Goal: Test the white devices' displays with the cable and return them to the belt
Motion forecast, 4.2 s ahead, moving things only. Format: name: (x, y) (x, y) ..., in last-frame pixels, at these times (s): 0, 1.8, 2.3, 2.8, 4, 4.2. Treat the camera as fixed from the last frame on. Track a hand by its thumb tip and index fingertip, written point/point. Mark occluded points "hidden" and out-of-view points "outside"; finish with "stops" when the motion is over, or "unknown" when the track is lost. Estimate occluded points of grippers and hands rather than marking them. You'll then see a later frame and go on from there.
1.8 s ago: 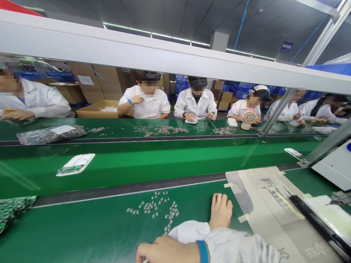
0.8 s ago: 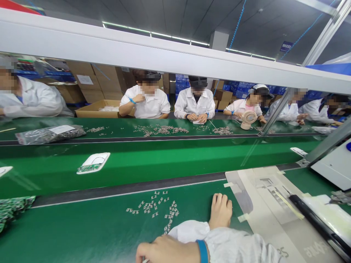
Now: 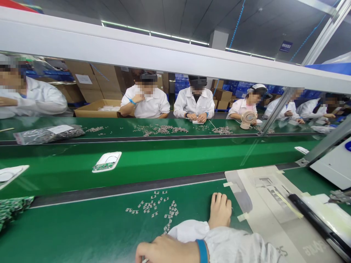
white device with display: (108, 161) (108, 161) (108, 161) (156, 157) (181, 153) (190, 150)
white USB cable: hidden hidden hidden hidden (237, 197) (228, 198)
left hand: (226, 206)/(228, 206) (155, 155)/(141, 144) (154, 171)/(149, 165) (161, 161)/(158, 164) (178, 153)/(179, 153) (185, 156)/(187, 151)

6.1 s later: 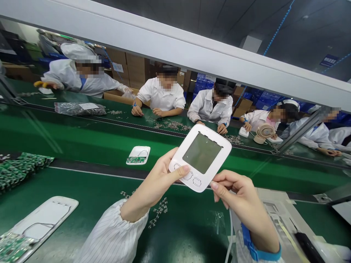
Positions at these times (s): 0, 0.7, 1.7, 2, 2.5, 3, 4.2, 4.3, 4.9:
white device with display: (200, 158) (215, 167) (216, 170) (207, 159) (206, 162) (211, 169) (211, 167) (211, 168) (213, 171)
white USB cable: (231, 228) (242, 233) (249, 235) (235, 224) (232, 230) (240, 241) (232, 225) (233, 225) (230, 222)
left hand: (195, 165)/(194, 152) (205, 179)/(204, 167) (204, 178)/(205, 157) (201, 169)/(200, 158) (201, 179)/(202, 167) (205, 193)/(208, 174) (202, 183)/(204, 171) (203, 182)/(205, 171) (202, 181)/(205, 173)
right hand: (211, 181)/(209, 186) (227, 192)/(232, 202) (230, 197)/(237, 211) (224, 177)/(227, 184) (206, 178)/(211, 155) (214, 186)/(216, 162) (229, 171)/(230, 160) (231, 170)/(231, 163) (237, 172)/(234, 178)

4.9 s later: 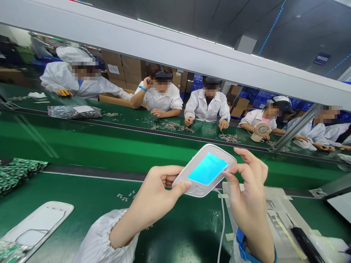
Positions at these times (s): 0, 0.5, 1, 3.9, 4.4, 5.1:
white device with display: (206, 170) (207, 170) (209, 173) (174, 175) stops
white device with display: (35, 232) (35, 232) (35, 232) outside outside hidden
white USB cable: (223, 219) (223, 219) (223, 219) hidden hidden (218, 204)
left hand: (196, 180)/(200, 172) (197, 188)/(199, 175) (195, 194)/(200, 179) outside/(23, 244) unknown
right hand: (230, 171)/(227, 176) (232, 175)/(228, 182) (232, 183)/(225, 194) unknown

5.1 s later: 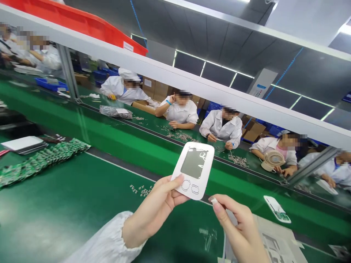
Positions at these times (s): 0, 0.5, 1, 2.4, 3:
white device with display: (193, 170) (190, 169) (190, 170) (199, 182) (199, 182)
white USB cable: (215, 205) (215, 222) (214, 224) hidden hidden
left hand: (187, 176)/(194, 174) (184, 172)/(188, 173) (184, 172)/(186, 175) (192, 188)/(192, 186) (191, 187)/(193, 186)
right hand: (214, 205)/(209, 200) (206, 192)/(199, 192) (204, 193)/(198, 195) (210, 207)/(202, 202) (210, 211)/(203, 203)

